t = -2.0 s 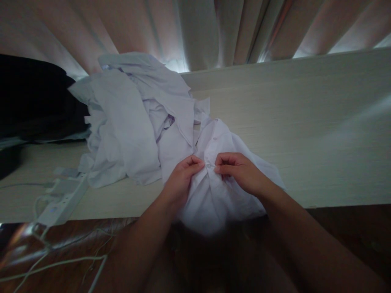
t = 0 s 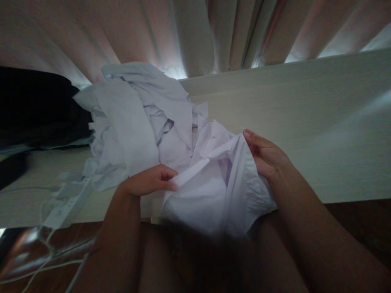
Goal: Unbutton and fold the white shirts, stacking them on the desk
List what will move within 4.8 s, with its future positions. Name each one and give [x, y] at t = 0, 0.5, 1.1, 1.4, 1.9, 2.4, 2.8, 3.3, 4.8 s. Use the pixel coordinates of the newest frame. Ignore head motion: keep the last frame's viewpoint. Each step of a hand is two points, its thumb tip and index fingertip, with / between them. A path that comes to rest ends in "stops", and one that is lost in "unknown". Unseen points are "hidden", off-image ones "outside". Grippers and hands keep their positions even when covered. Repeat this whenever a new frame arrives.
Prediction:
left hand: [177, 193]/[179, 187] [185, 145]/[195, 155] [192, 145]/[194, 150] [205, 154]/[206, 159] [201, 156]/[202, 163] [201, 156]/[202, 162] [199, 156]/[200, 163] [200, 157]/[199, 166] [207, 169]/[209, 172]
right hand: [240, 136]/[247, 135] [232, 164]/[233, 170] [233, 140]/[236, 140] [210, 161]/[209, 154] [208, 165]/[205, 157] [210, 164]/[205, 161] [208, 165]/[203, 162] [209, 161]/[203, 160] [204, 165]/[203, 162]

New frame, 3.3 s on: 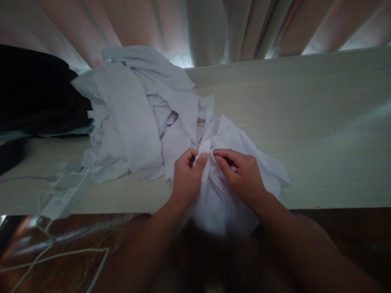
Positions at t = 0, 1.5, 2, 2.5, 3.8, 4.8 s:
left hand: [207, 153]/[205, 163] [214, 166]/[215, 170] [212, 161]/[213, 168] [213, 164]/[212, 174] [216, 170]/[212, 182] [211, 165]/[209, 178]
right hand: [218, 158]/[211, 157] [211, 162]/[209, 159] [214, 160]/[209, 163] [213, 161]/[214, 162] [218, 165]/[220, 166] [215, 167]/[219, 164]

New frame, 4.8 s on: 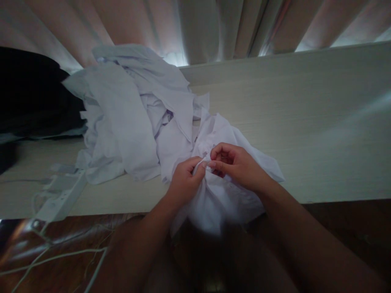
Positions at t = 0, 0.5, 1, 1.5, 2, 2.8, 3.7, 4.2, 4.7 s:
white button-up shirt: [219, 184] [218, 183] [216, 181] [215, 175] [224, 178] [217, 180] [216, 185] stops
left hand: [205, 163]/[203, 176] [205, 160]/[203, 163] [199, 157]/[197, 162] [195, 151]/[197, 156] [209, 176]/[213, 180] [197, 154]/[197, 155] [202, 161]/[198, 166] [203, 161]/[200, 165] [201, 157]/[201, 160]
right hand: [208, 164]/[213, 162] [207, 166]/[210, 168] [211, 164]/[215, 168] [221, 157]/[217, 161] [240, 142]/[232, 129] [208, 159]/[210, 160] [210, 162]/[214, 164] [211, 161]/[212, 160] [210, 160]/[208, 158]

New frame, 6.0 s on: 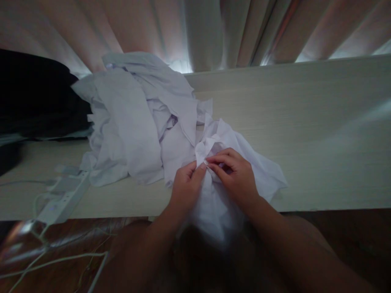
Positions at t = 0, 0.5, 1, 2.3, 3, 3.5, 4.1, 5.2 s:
left hand: [206, 164]/[208, 175] [203, 166]/[207, 172] [210, 172]/[211, 174] [208, 174]/[213, 175] [210, 175]/[216, 172] [209, 177]/[212, 181] [210, 175]/[210, 184] [209, 173]/[204, 185]
right hand: [209, 164]/[206, 161] [208, 167]/[205, 164] [211, 170]/[211, 166] [210, 171]/[213, 173] [210, 171]/[213, 171] [209, 173]/[213, 174] [214, 172]/[215, 172] [214, 174]/[215, 174]

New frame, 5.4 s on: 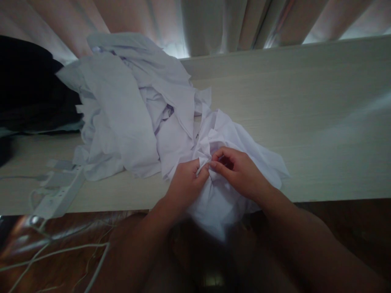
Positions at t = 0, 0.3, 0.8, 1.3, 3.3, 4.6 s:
white button-up shirt: [220, 184] [221, 183] [220, 182] [223, 178] [234, 178] [226, 172]
left hand: [209, 165]/[202, 179] [210, 162]/[209, 173] [206, 159]/[204, 167] [179, 145]/[181, 153] [163, 118]/[175, 128] [192, 137]/[195, 136]
right hand: [210, 165]/[213, 166] [211, 163]/[215, 164] [213, 170]/[221, 172] [263, 140]/[266, 143] [277, 143]/[273, 143] [296, 106]/[284, 112]

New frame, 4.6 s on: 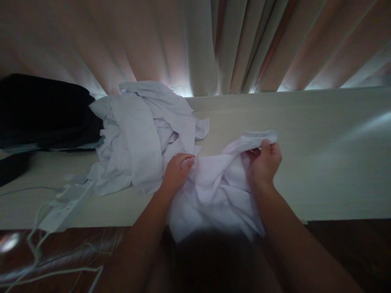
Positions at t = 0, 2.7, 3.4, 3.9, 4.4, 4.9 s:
white button-up shirt: [220, 189] outside hidden hidden hidden hidden
left hand: [192, 159]/[195, 158] outside outside unknown

